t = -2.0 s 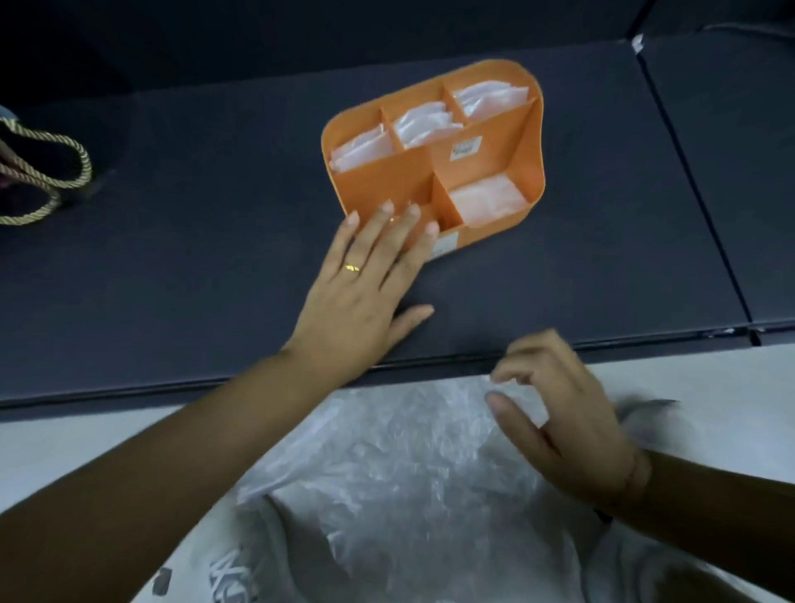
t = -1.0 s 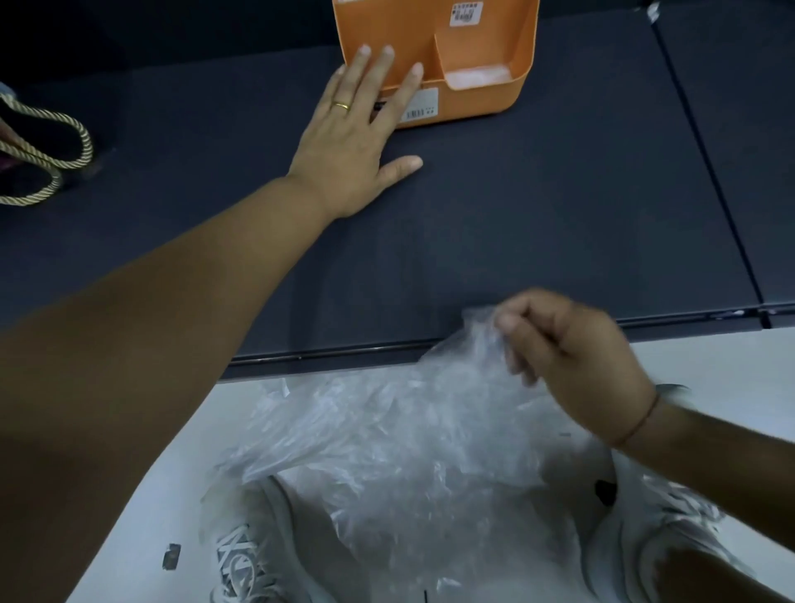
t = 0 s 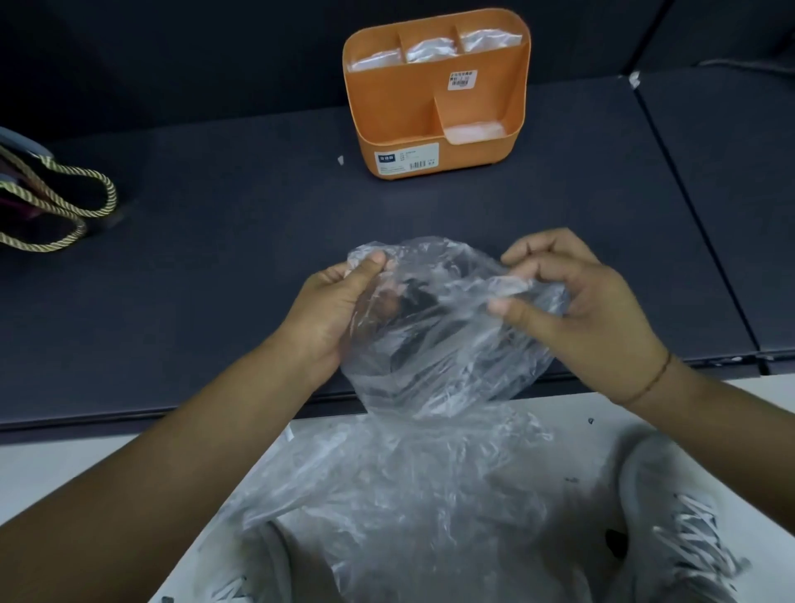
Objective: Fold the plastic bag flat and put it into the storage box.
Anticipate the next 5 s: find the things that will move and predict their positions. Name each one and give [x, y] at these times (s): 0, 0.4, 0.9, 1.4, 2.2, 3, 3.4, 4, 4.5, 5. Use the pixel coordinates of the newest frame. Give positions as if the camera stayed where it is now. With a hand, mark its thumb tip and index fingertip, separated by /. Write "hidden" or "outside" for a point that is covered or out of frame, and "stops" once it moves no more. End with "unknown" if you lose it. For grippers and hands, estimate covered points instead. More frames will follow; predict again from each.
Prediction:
clear plastic bag: [445, 327] [445, 313] [439, 313] [417, 309] [459, 303] [379, 312] [375, 316] [396, 300] [440, 262] [430, 262]
left hand: [387, 254]/[399, 270] [319, 224]/[322, 249] [400, 203]/[404, 220] [340, 203]/[353, 223] [321, 222]/[319, 231] [295, 230]/[304, 247] [287, 233]/[298, 249] [288, 211]/[293, 225] [297, 246]/[317, 272] [334, 297]/[334, 309]
right hand: [477, 307]/[491, 288] [530, 214]/[538, 238] [502, 217]/[501, 259] [435, 287]/[471, 224] [521, 175]/[515, 214] [548, 207]/[520, 231] [508, 264]/[534, 236] [574, 196]/[572, 208] [601, 198]/[588, 240] [514, 299]/[513, 305]

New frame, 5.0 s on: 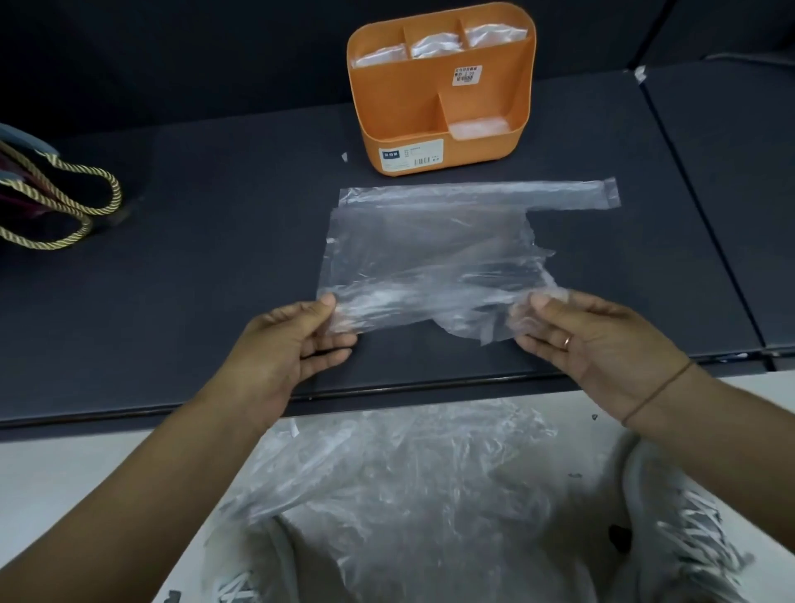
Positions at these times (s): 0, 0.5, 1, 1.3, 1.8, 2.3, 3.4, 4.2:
clear plastic bag: [435, 259] [408, 269] [420, 267] [404, 256] [419, 258] [436, 264] [440, 268] [426, 273]
left hand: [339, 293]/[339, 305] [298, 293]/[301, 305] [383, 293]/[343, 233] [514, 267]/[520, 256] [454, 249]/[465, 284] [364, 286]/[349, 247] [406, 393]/[376, 323] [565, 303]/[544, 249]
right hand: [519, 296]/[519, 302] [608, 242]/[579, 256] [536, 342]/[546, 351] [517, 279]/[538, 240] [539, 257]/[530, 278] [577, 284]/[588, 240] [646, 277]/[647, 267] [591, 271]/[598, 297]

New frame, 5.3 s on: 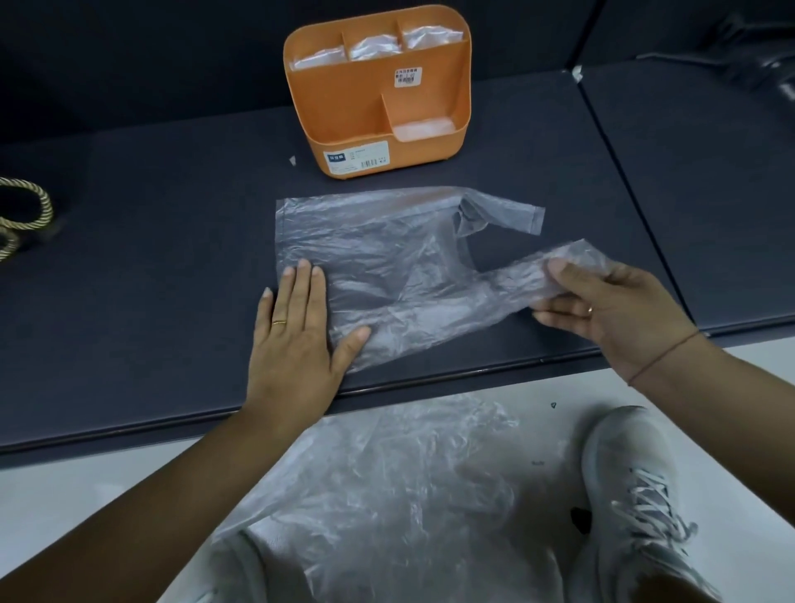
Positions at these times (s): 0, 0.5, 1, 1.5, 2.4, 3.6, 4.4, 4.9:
clear plastic bag: [395, 274] [378, 298] [368, 320] [378, 303] [360, 306] [364, 270] [353, 276] [355, 274]
left hand: [365, 325]/[314, 265] [360, 366]/[315, 311] [340, 268]/[305, 218] [399, 362]/[365, 288] [289, 408]/[296, 387] [273, 237]/[264, 257] [330, 311]/[288, 245] [361, 338]/[346, 284]
right hand: [547, 259]/[541, 271] [584, 275]/[590, 269] [331, 271]/[347, 216] [412, 320]/[429, 247] [465, 368]/[459, 349] [498, 212]/[518, 229] [385, 309]/[387, 239] [417, 306]/[421, 300]

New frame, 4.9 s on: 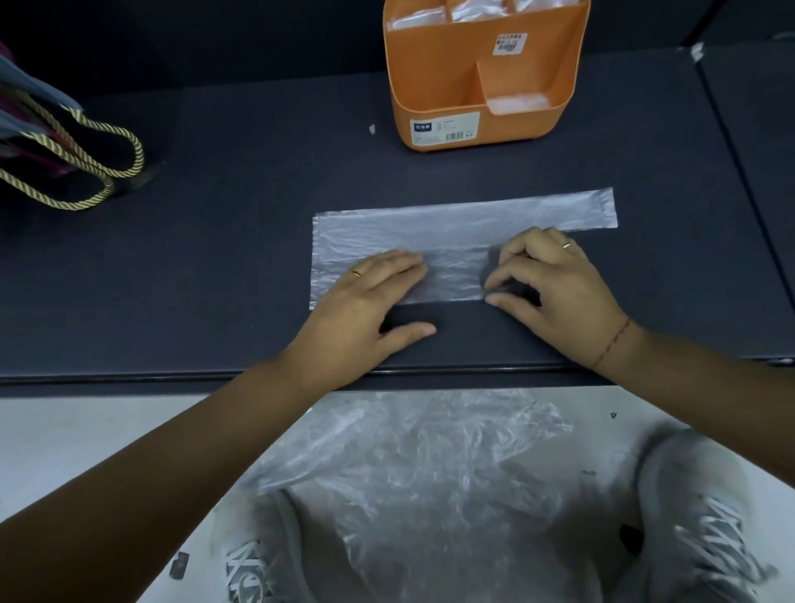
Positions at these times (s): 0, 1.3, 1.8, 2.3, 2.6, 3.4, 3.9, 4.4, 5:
clear plastic bag: [429, 251] [453, 260] [458, 259] [465, 259] [476, 256] [490, 261] [451, 275] [434, 284] [441, 291]
left hand: [430, 317]/[417, 260] [352, 251]/[355, 261] [413, 290]/[390, 232] [431, 326]/[413, 263] [431, 325]/[413, 263] [485, 326]/[459, 248] [578, 227]/[606, 192] [382, 247]/[401, 253] [438, 289]/[420, 243]
right hand: [488, 291]/[493, 285] [514, 237]/[528, 260] [520, 232]/[523, 185] [485, 301]/[501, 232] [560, 281]/[583, 214] [628, 258]/[631, 242] [674, 174]/[588, 181] [491, 308]/[474, 295] [479, 301]/[477, 280]

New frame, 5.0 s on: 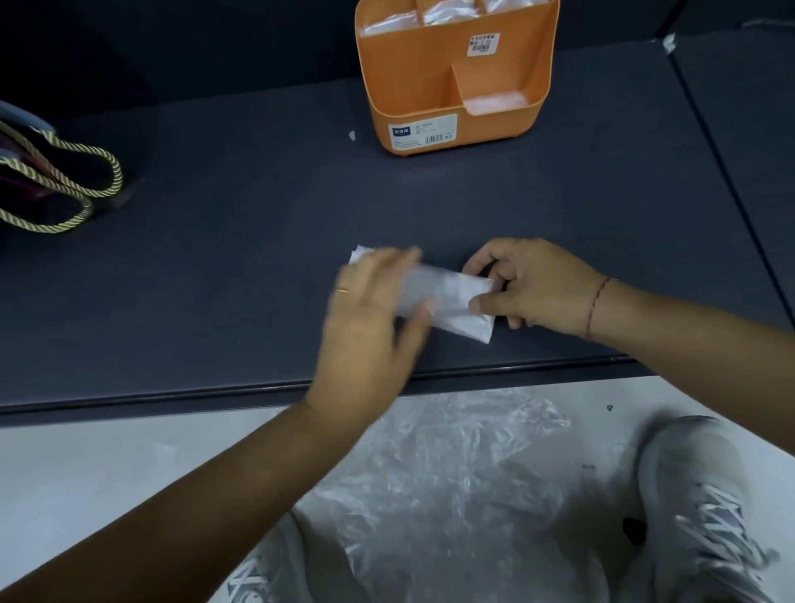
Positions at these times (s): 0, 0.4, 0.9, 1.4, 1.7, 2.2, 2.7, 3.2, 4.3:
clear plastic bag: [429, 295] [428, 310] [425, 298] [408, 297] [411, 292] [406, 286] [414, 312] [429, 324] [542, 264]
left hand: [425, 294]/[404, 247] [435, 346]/[444, 306] [434, 335]/[433, 315] [391, 309]/[374, 305] [412, 313]/[387, 262] [433, 321]/[378, 258] [405, 273]/[438, 287] [415, 297]/[412, 268] [427, 119]/[424, 110]
right hand: [468, 303]/[465, 282] [497, 325]/[481, 300] [444, 316]/[446, 312] [419, 273]/[429, 294] [412, 268]/[426, 288] [412, 278]/[426, 284] [440, 328]/[465, 329] [450, 322]/[452, 254] [554, 246]/[548, 247]

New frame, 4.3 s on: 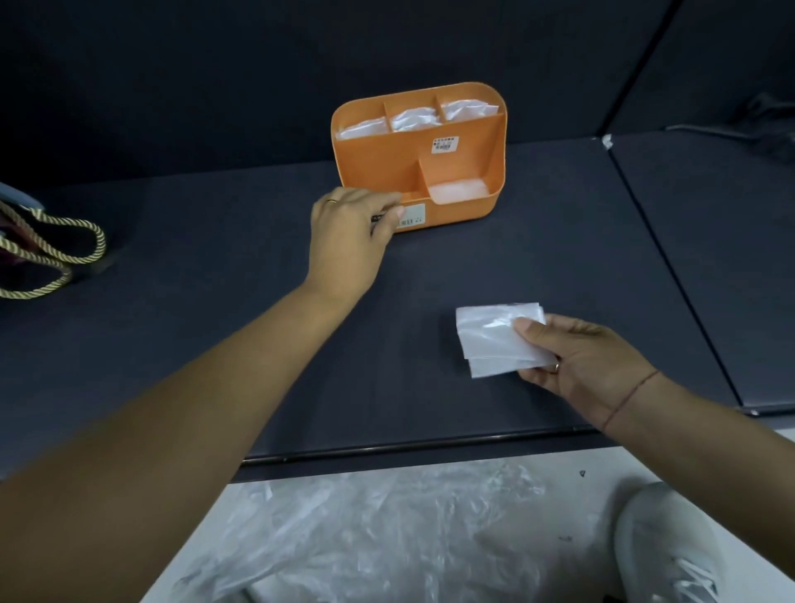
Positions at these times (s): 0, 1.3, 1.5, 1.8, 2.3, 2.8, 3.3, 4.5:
orange storage box: [420, 157] [405, 260] [405, 261] [406, 262] [407, 261] [416, 252] [420, 226] [419, 157]
clear plastic bag: [502, 338] [461, 263] [464, 265] [464, 268] [463, 267] [461, 269] [456, 187] [456, 187]
left hand: [396, 205]/[395, 195] [422, 344]/[332, 244] [421, 343]/[331, 244] [423, 343]/[332, 244] [422, 344]/[332, 243] [402, 327]/[334, 233] [403, 341]/[395, 276] [401, 224]/[433, 247]
right hand: [513, 321]/[507, 321] [460, 239]/[462, 252] [463, 250]/[466, 244] [472, 261]/[485, 261] [462, 276]/[466, 248] [471, 260]/[480, 276] [443, 519]/[432, 497] [496, 302]/[504, 318]

